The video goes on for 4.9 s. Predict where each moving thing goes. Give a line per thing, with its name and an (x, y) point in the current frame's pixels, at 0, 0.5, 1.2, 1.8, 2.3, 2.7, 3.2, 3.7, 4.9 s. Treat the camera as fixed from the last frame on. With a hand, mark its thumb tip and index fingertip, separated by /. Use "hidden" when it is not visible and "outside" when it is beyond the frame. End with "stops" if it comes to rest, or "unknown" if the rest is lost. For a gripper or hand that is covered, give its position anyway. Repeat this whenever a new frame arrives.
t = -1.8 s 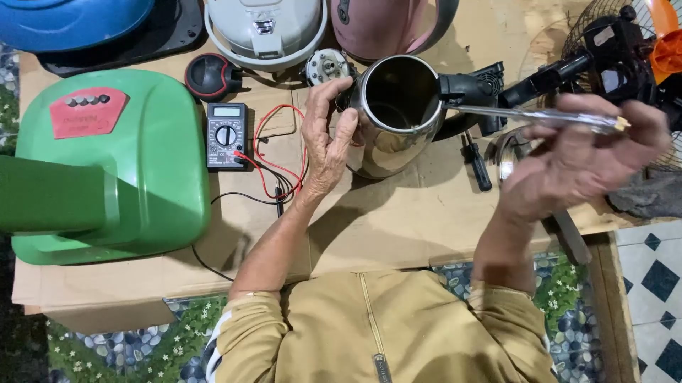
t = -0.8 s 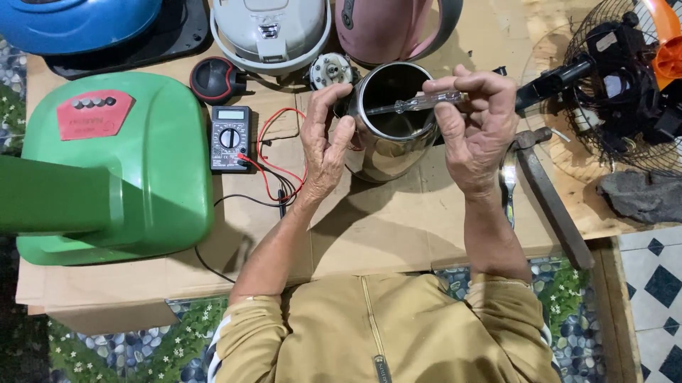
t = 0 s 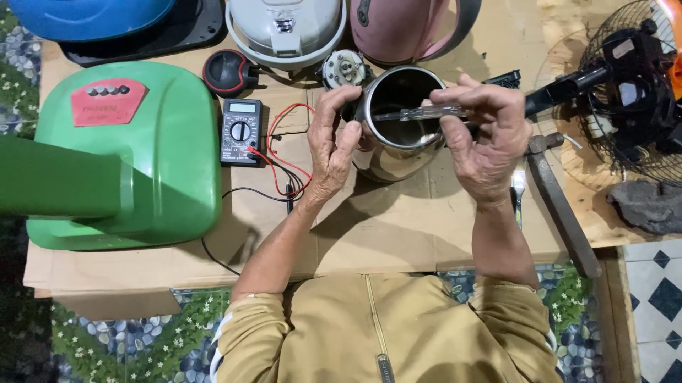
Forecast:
steel electric kettle with black handle: (402, 126) (400, 126) (393, 131) (377, 134) (367, 135) (361, 136) (361, 135) (360, 137) (369, 135)
clear-handled tester screwdriver: (420, 114) (414, 115) (406, 127) (387, 137) (362, 139) (353, 139) (352, 141) (352, 146) (366, 140)
left hand: (352, 122)/(356, 94) (351, 124)/(355, 96) (342, 129)/(348, 102) (320, 139)/(326, 109) (309, 144)/(312, 114) (301, 144)/(306, 115) (304, 144)/(310, 116) (302, 145)/(308, 116) (312, 143)/(316, 115)
right hand: (446, 110)/(465, 95) (442, 118)/(465, 100) (429, 140)/(456, 121) (400, 157)/(419, 141) (370, 155)/(384, 141) (370, 145)/(376, 144) (363, 148)/(373, 146) (362, 153)/(373, 150) (376, 146)/(388, 140)

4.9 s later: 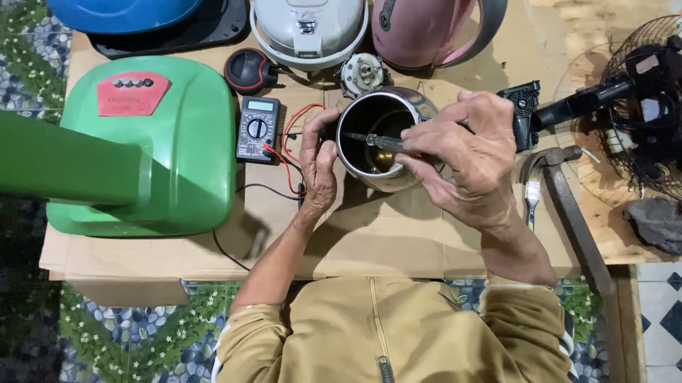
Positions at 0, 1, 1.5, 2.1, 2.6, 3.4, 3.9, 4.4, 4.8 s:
steel electric kettle with black handle: (386, 138) (428, 128) (426, 127) (413, 120) (375, 140) (381, 156) (382, 168) (400, 173) (400, 168)
clear-handled tester screwdriver: (386, 143) (537, 122) (609, 172) (599, 199) (579, 191) (558, 187) (550, 185) (556, 186) (563, 187)
left hand: (330, 143)/(336, 115) (382, 112)/(390, 87) (484, 111)/(501, 87) (529, 108)/(500, 120) (479, 147)/(474, 108) (504, 153)/(470, 153) (534, 189)/(506, 151) (529, 156)/(477, 141) (485, 104)/(446, 95)
right hand: (396, 149)/(409, 143) (588, 123)/(623, 131) (647, 197)/(673, 208) (633, 214)/(656, 222) (614, 207)/(636, 213) (589, 202)/(610, 205) (575, 191)/(595, 197) (577, 194)/(603, 200) (593, 197)/(617, 201)

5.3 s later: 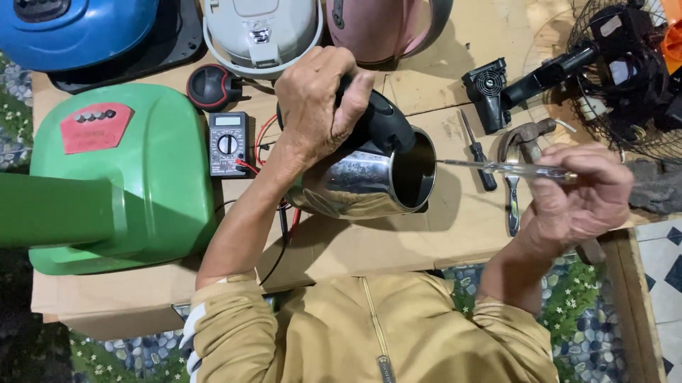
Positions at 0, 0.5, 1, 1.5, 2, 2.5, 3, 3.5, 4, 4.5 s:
steel electric kettle with black handle: (357, 168) (363, 171) (370, 142) (374, 139) (368, 136) (365, 140) (350, 141) (353, 152) stops
clear-handled tester screwdriver: (507, 168) (467, 174) (457, 155) (462, 148) (467, 142) (460, 142) (457, 156) (451, 169) (442, 171) (435, 169)
left hand: (368, 72)/(349, 84) (403, 151)/(373, 97) (422, 152)/(389, 99) (431, 143)/(412, 99) (416, 131)/(385, 90) (387, 140)/(359, 101) (343, 149)/(319, 113) (379, 185)/(346, 150) (388, 186)/(358, 152) (392, 182)/(359, 148)
right hand: (540, 173)/(575, 165) (479, 182)/(485, 161) (460, 156)/(467, 143) (454, 148)/(459, 132) (472, 142)/(480, 122) (458, 151)/(464, 134) (454, 174)/(463, 157) (438, 183)/(450, 166) (429, 179)/(432, 162) (422, 173)/(418, 155)

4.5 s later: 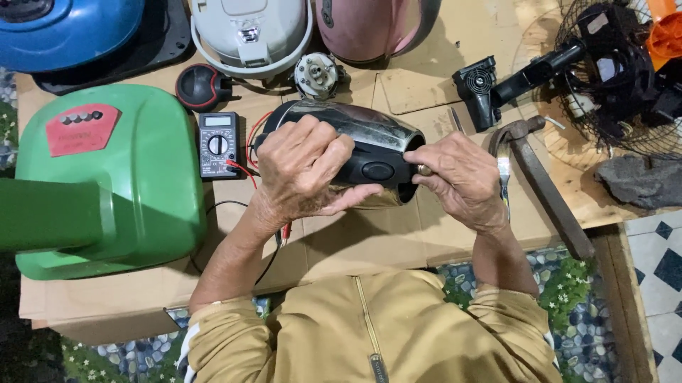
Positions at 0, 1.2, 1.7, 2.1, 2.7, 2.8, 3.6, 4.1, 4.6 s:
steel electric kettle with black handle: (343, 154) (344, 151) (345, 150) (343, 148) (349, 142) (350, 142) (348, 141) (340, 140) (343, 146)
clear-handled tester screwdriver: (422, 169) (426, 164) (428, 165) (429, 153) (433, 154) (434, 152) (424, 132) (404, 144) (425, 147)
left hand: (379, 183)/(345, 150) (387, 176)/(354, 141) (387, 175)/(353, 140) (388, 172)/(355, 137) (397, 158)/(362, 125) (399, 159)/(362, 124) (368, 149)/(334, 113) (361, 141)/(325, 108) (378, 163)/(347, 131)
right hand: (409, 174)/(405, 156) (412, 170)/(410, 147) (414, 171)/(413, 148) (418, 162)/(414, 134) (421, 160)/(421, 136) (422, 158)/(424, 134) (419, 134)/(410, 115) (396, 150)/(380, 129) (422, 152)/(408, 138)

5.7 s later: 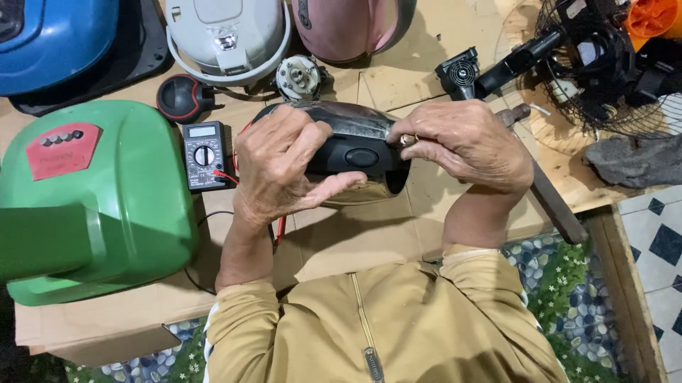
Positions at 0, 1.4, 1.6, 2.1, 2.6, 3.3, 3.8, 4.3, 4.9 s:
left hand: (361, 167)/(329, 138) (349, 155)/(315, 122) (354, 158)/(321, 126) stops
right hand: (401, 146)/(386, 132) (388, 140)/(376, 120) (388, 140)/(374, 119) (390, 145)/(376, 125) (391, 144)/(372, 123) (384, 150)/(370, 129) (384, 150)/(373, 130) (386, 149)/(372, 130) (389, 151)/(378, 132)

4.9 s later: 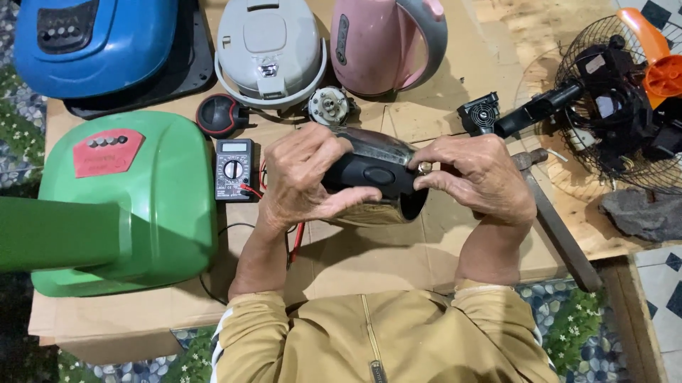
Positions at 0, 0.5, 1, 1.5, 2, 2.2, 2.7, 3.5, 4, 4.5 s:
clear-handled tester screwdriver: (423, 168) (426, 164) (424, 163) (424, 158) (423, 160) (426, 155) (434, 147) (427, 152) (438, 164) (440, 158)
left hand: (381, 189)/(352, 154) (374, 176)/(344, 144) (375, 176)/(344, 145) (377, 178)/(345, 146) (377, 177)/(348, 147) (377, 182)/(349, 148) (381, 185)/(351, 152) (389, 187)/(358, 154) (396, 191)/(365, 157) (388, 184)/(356, 151)
right hand: (412, 181)/(403, 163) (419, 173)/(407, 157) (415, 171)/(405, 154) (416, 167)/(409, 152) (416, 172)/(407, 154) (418, 166)/(412, 150) (421, 159)/(418, 143) (414, 162)/(413, 145) (428, 172)/(421, 156) (424, 166)/(423, 152)

